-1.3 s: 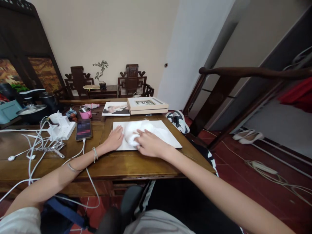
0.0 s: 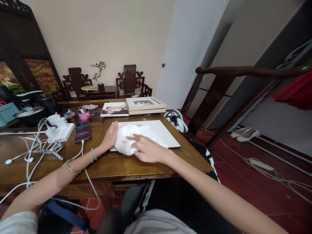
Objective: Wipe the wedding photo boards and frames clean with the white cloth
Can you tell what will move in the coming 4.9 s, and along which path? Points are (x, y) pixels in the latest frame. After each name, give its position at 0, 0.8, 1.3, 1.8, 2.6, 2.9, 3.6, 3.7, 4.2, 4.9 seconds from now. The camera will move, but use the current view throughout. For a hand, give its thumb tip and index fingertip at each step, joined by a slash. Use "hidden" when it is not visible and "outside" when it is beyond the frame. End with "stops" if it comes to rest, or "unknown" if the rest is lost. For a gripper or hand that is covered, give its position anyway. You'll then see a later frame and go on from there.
white fluffy cloth: (132, 138) (126, 121) (162, 134) (153, 118) (153, 120) (155, 122) (151, 119) (151, 119) (168, 143) (151, 140)
left hand: (117, 124)/(119, 122) (123, 135)/(124, 130) (123, 133)/(122, 128) stops
right hand: (135, 150)/(133, 153) (131, 120)/(129, 122) (173, 146)/(168, 148) (155, 125)/(151, 125) (158, 127)/(156, 128) (158, 130)/(157, 133) (155, 123)/(153, 125) (154, 122)/(153, 125) (180, 149)/(182, 154) (149, 156)/(145, 159)

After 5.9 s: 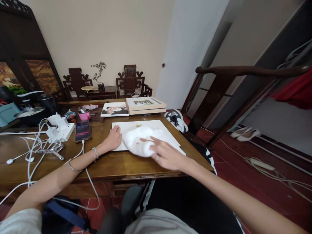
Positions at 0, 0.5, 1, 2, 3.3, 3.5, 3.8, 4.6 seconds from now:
white fluffy cloth: (142, 140) (136, 124) (140, 126) (129, 121) (152, 118) (154, 122) (167, 142) (163, 134)
right hand: (151, 154)/(145, 156) (131, 137)/(128, 136) (142, 137)/(140, 137) (123, 124)/(122, 126) (155, 126)/(151, 127) (159, 132)/(156, 134) (180, 154)/(172, 154) (175, 144)/(172, 147)

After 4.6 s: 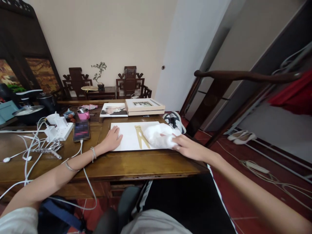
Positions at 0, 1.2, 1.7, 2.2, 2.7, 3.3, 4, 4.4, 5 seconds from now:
white fluffy cloth: (161, 135) (165, 140) (149, 124) (139, 128) (138, 142) (130, 129) (132, 122) (130, 122) (163, 139)
left hand: (122, 135)/(120, 129) (122, 135)/(121, 130) (121, 135)/(121, 129) (121, 134)/(120, 129) (120, 135)/(122, 129) (115, 125)/(120, 126) (122, 134)/(123, 130) stops
right hand: (172, 146)/(170, 148) (176, 149)/(175, 153) (147, 130)/(144, 132) (141, 137)/(137, 139) (138, 158)/(135, 161) (125, 142)/(122, 143) (131, 126)/(129, 128) (132, 123)/(129, 124) (174, 148)/(170, 148)

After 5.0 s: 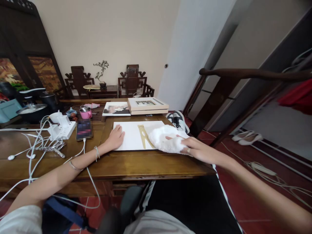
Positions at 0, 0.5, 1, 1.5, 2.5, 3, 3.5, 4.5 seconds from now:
white fluffy cloth: (167, 138) (154, 118) (171, 141) (155, 121) (152, 130) (144, 121) (148, 141) (142, 125)
right hand: (179, 149)/(174, 148) (157, 123)/(154, 125) (180, 150)/(185, 153) (157, 129)/(156, 132) (156, 143)/(151, 146) (143, 131)/(140, 132) (145, 156)/(143, 157) (143, 136)/(139, 136)

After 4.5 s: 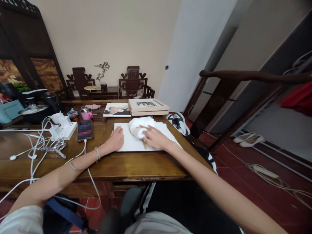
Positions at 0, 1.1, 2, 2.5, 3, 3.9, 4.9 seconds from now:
white fluffy cloth: (143, 127) (126, 122) (165, 136) (159, 126) (156, 127) (149, 130) (139, 123)
right hand: (144, 138)/(140, 138) (124, 123)/(122, 125) (175, 142)/(173, 145) (167, 129)/(167, 131) unknown

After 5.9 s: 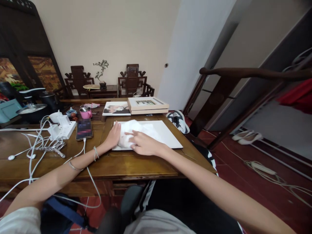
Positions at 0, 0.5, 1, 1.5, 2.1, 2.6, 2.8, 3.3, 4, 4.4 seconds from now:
white fluffy cloth: (133, 133) (138, 121) (143, 120) (173, 141) (159, 124) (165, 133) (156, 121) (174, 141) (156, 137) (146, 123)
left hand: (120, 125)/(120, 123) (124, 133)/(124, 129) (125, 133)/(125, 130) (125, 134)/(125, 130) (125, 134)/(125, 131) (126, 134)/(125, 131) (125, 134)/(125, 131) (123, 134)/(125, 129) stops
right hand: (132, 145)/(133, 149) (138, 121)/(137, 121) (146, 120)/(145, 120) (185, 144)/(183, 143) (165, 127)/(165, 126) (177, 134)/(174, 133) (162, 124)/(161, 123) (186, 143)/(183, 142) (167, 143)/(168, 145) (150, 126)/(149, 128)

